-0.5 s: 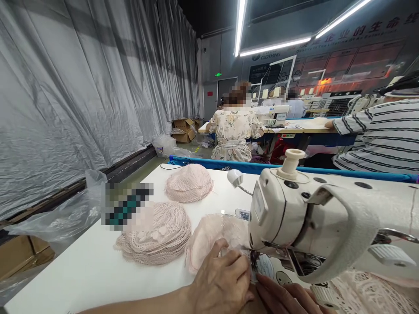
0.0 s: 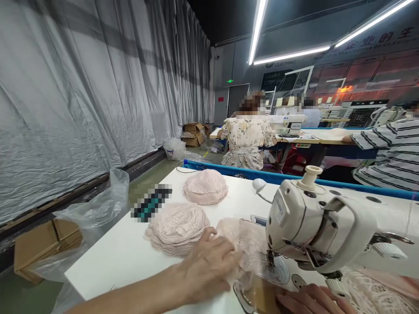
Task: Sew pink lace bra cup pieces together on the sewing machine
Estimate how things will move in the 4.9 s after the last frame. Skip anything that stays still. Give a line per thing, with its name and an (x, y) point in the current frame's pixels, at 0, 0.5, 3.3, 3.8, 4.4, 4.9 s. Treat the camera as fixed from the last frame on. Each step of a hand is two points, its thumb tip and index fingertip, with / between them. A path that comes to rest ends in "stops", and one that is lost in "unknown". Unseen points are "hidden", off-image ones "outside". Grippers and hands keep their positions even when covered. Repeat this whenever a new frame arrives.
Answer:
pink lace and mesh bra cup piece: (245, 249) outside hidden hidden hidden hidden
left hand: (234, 277)/(235, 267) outside unknown

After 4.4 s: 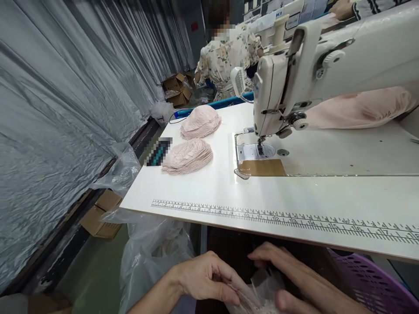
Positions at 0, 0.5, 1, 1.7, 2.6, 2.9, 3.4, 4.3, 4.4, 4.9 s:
pink lace and mesh bra cup piece: (259, 297) (256, 292) (255, 294) (249, 306) (213, 248) (225, 274) (234, 284) (241, 297) (241, 297) (238, 293)
left hand: (246, 304)/(261, 297) (234, 286)/(241, 286) (255, 303)/(254, 299) outside/(244, 313) (217, 240)/(212, 246) (214, 265)/(207, 252) (231, 292)/(222, 287) outside/(231, 307) outside/(236, 307) (236, 295)/(239, 291)
right hand: (269, 299)/(247, 258) outside/(265, 297) (266, 292)/(268, 301) outside unknown

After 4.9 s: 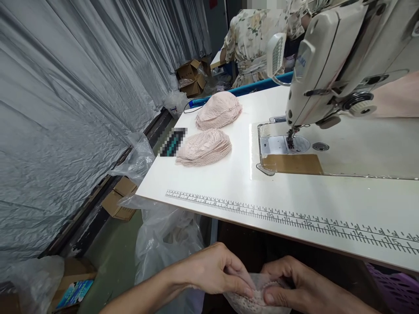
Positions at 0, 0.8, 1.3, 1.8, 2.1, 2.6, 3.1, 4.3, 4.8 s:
pink lace and mesh bra cup piece: (256, 295) (254, 290) (258, 290) (262, 287) (263, 289) (267, 292) (275, 293) (273, 313) (272, 310)
left hand: (253, 297)/(256, 293) (242, 287)/(250, 290) (252, 297)/(251, 291) (244, 297)/(249, 290) (244, 289)/(253, 290) (253, 305)/(260, 307) (257, 307)/(260, 293) outside outside/(262, 312)
right hand: (264, 299)/(266, 303) (269, 289)/(281, 292) (266, 283)/(286, 295) (266, 286)/(281, 295) (274, 282)/(291, 295) (284, 292)/(296, 303) (282, 286)/(299, 303) outside outside

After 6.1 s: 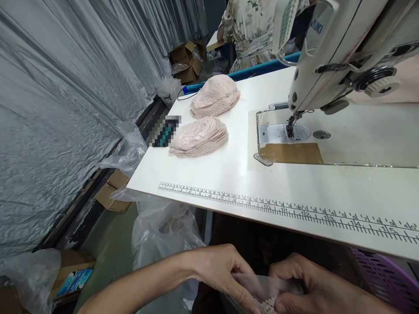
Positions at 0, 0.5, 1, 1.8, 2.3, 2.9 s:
pink lace and mesh bra cup piece: (264, 297) (268, 296) (275, 294) (263, 291) stops
left hand: outside/(266, 301) outside/(262, 303) outside/(268, 301) (257, 306)/(251, 295) (259, 311)/(253, 297) (255, 310)/(250, 297)
right hand: (275, 311)/outside (287, 308)/(287, 309) unknown

